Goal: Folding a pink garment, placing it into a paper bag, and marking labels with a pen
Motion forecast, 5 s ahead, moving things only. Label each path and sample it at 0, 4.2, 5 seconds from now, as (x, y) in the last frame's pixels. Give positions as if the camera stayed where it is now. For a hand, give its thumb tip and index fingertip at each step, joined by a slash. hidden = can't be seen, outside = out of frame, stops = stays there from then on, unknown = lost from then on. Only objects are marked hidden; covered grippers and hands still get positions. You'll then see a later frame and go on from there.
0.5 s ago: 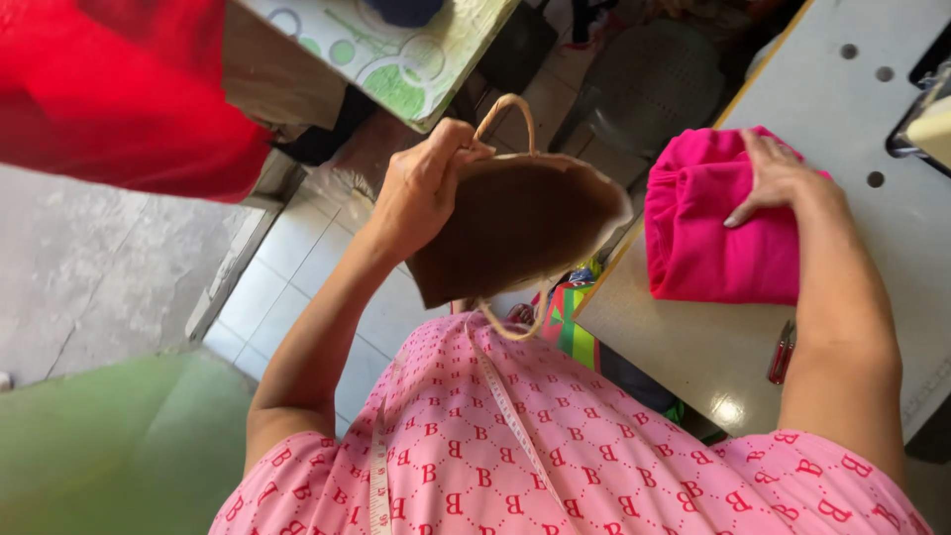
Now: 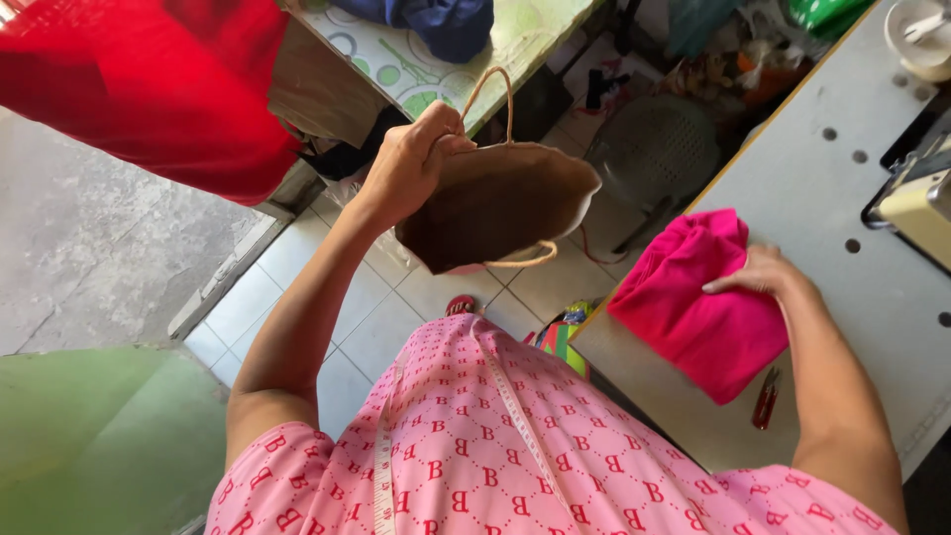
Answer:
pink garment: (695, 305) (948, 299) (929, 270)
brown SM Store paper bag: (498, 204) (747, 295) (752, 296)
left hand: (456, 133)/(457, 138) (795, 245)/(817, 260) (802, 233)/(803, 236)
right hand: (704, 285)/(730, 251) outside (927, 292)/outside

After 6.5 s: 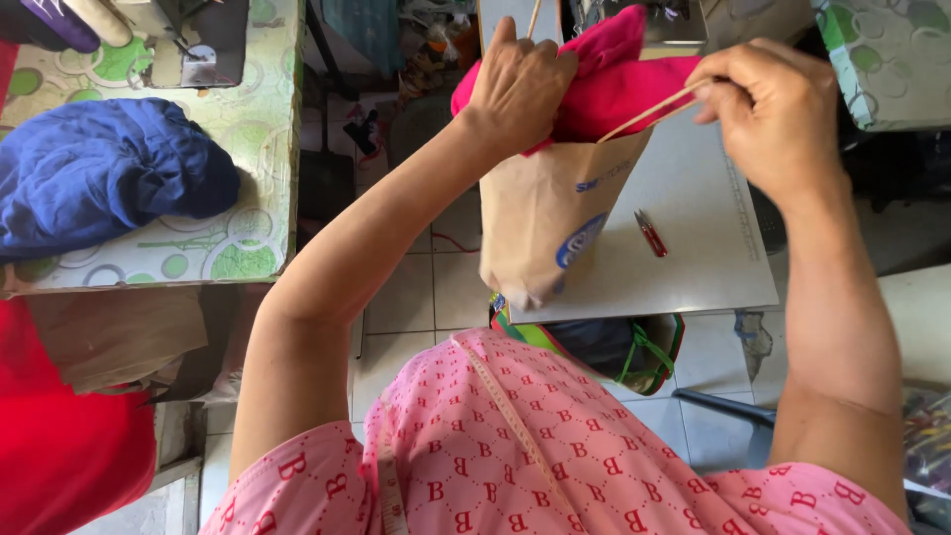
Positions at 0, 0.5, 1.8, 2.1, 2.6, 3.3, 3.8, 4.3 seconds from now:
pink garment: (602, 86) (575, 140) (609, 159) (609, 159) (609, 159) (609, 159) hidden hidden
brown SM Store paper bag: (553, 208) (563, 255) (600, 178) (618, 162) (623, 165) (617, 180) (615, 189) (605, 184)
left hand: (546, 89)/(550, 82) (538, 157)/(521, 116) (582, 31)/(571, 66) (585, 19)/(595, 54) (588, 49)/(613, 73) (573, 182)/(615, 134) (627, 165)/(620, 140) (625, 167)/(601, 152)
right hand: (706, 76)/(694, 89) (661, 143)/(654, 156) (821, 71)/(831, 77) (837, 39)/(839, 38) unknown

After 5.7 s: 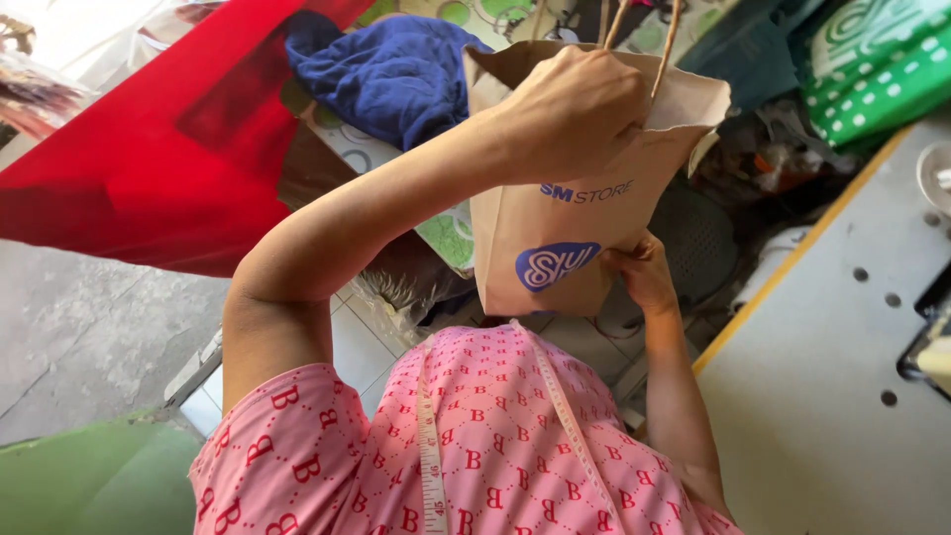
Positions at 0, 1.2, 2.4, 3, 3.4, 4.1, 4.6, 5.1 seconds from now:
brown SM Store paper bag: (580, 193) (485, 111) (470, 123) stops
left hand: (621, 111)/(591, 123) (504, 166)/(470, 124) (482, 162)/(435, 136) (466, 125)/(454, 107) (472, 63)/(505, 64) (484, 78)/(515, 64) (497, 86)/(528, 60) (469, 87)/(466, 66)
right hand: (600, 254)/(606, 229) (508, 156)/(509, 112) (490, 170)/(478, 141) (493, 167)/(479, 140) stops

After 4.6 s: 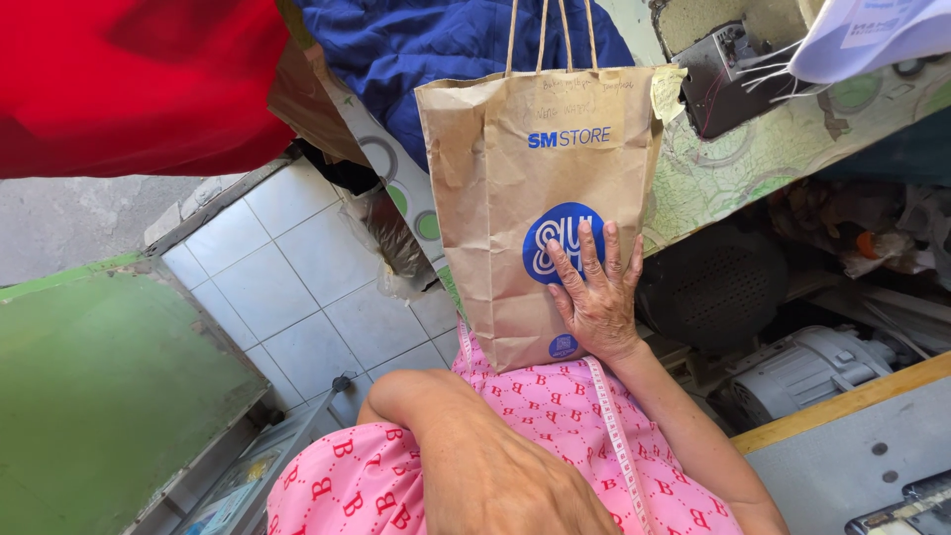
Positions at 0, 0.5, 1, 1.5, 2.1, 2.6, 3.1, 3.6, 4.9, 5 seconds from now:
brown SM Store paper bag: (541, 211) (541, 206) (543, 211) (546, 209) (540, 201) (503, 172) (488, 177) (510, 191) (512, 184) (512, 184)
left hand: outside (559, 250)/(567, 216) (481, 162)/(430, 144) (504, 172)/(471, 178) (499, 194)/(464, 202) (457, 186)/(431, 191) (448, 185)/(433, 187) (546, 217)/(512, 188) (715, 196)/(706, 179) (713, 199)/(705, 185)
right hand: (550, 284)/(546, 245) (558, 279)/(552, 246) (561, 280)/(553, 246) (558, 279)/(551, 245) (619, 276)/(650, 242) (570, 252)/(600, 207) (763, 186)/(764, 162) (911, 108)/(916, 90) outside outside

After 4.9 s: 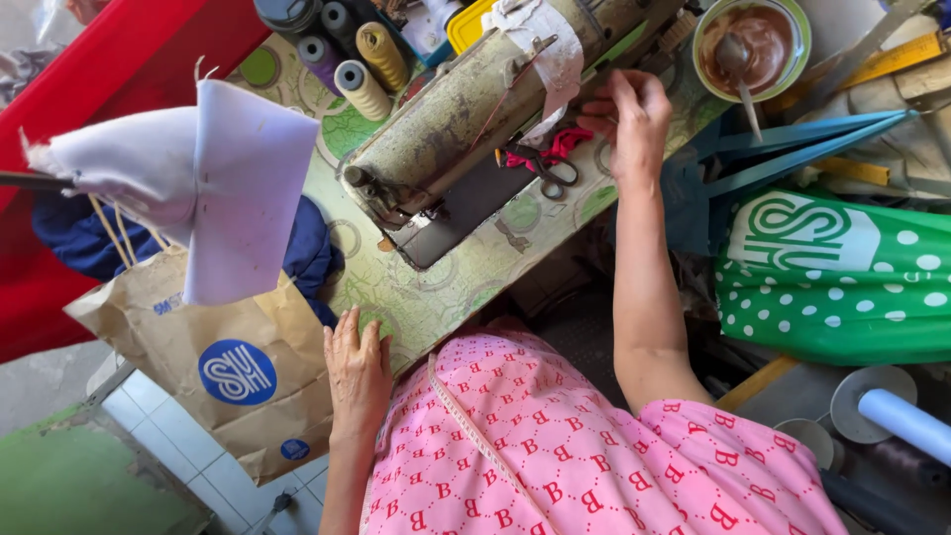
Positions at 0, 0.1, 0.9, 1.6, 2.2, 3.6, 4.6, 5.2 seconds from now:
pen with black cap: hidden hidden (685, 159) (683, 53) hidden (557, 255) (520, 261) (495, 280)
small beige paper label: hidden hidden hidden hidden hidden (477, 258) (437, 293) (447, 271)
small beige paper label: hidden hidden hidden hidden hidden (477, 258) (437, 293) (448, 270)
left hand: (383, 337)/(378, 324) (384, 340)/(379, 328) (388, 355)/(379, 342) (378, 337)/(374, 333) (392, 301)/(385, 294) (439, 246)/(444, 240) (406, 284)/(413, 277) (439, 287)/(433, 271)
right hand: (613, 77)/(610, 79) (598, 68)/(598, 75) (685, 122)/(680, 117) (635, 34)/(631, 28) outside (511, 256)/(510, 241) (482, 273)/(476, 261) (450, 288)/(453, 280)

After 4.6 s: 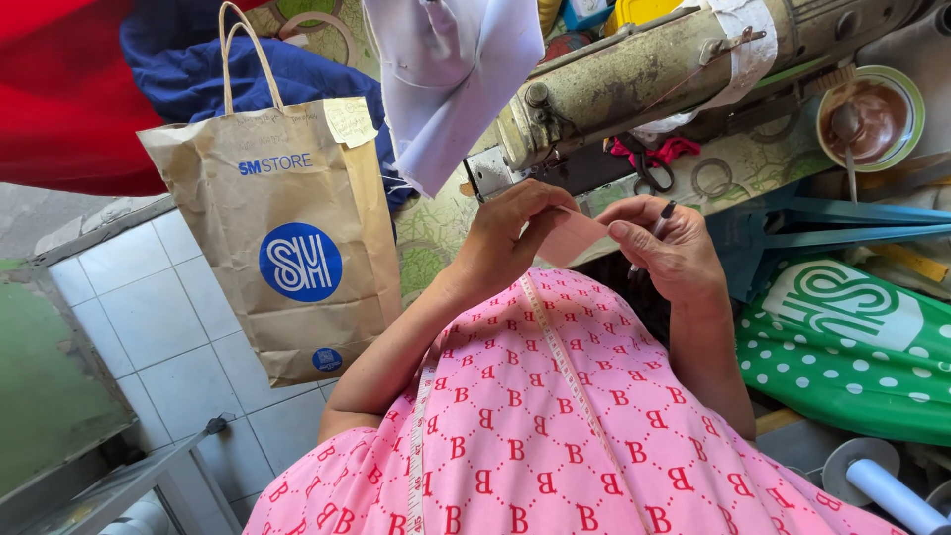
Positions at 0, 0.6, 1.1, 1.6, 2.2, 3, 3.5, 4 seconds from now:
pen with black cap: (657, 230) (629, 240) (632, 233) (633, 233) (631, 233) (624, 234) (681, 228) (941, 50)
small beige paper label: (572, 235) (587, 217) (590, 213) (588, 212) (588, 213) (590, 209) (533, 223) (542, 228)
small beige paper label: (572, 235) (589, 216) (593, 210) (591, 209) (592, 208) (595, 207) (609, 207) (825, 32)
left hand: (567, 210)/(576, 206) (579, 228)/(578, 211) (582, 227)/(586, 212) (577, 224)/(580, 211) (576, 224)/(581, 214) (580, 223)/(583, 218) (505, 201)/(505, 185) (507, 223)/(528, 224)
right hand: (611, 232)/(607, 219) (579, 235)/(583, 228) (580, 228)/(587, 228) (578, 225)/(589, 213) (586, 223)/(593, 214) (588, 222)/(589, 217) (643, 225)/(649, 222) (882, 42)/(911, 22)

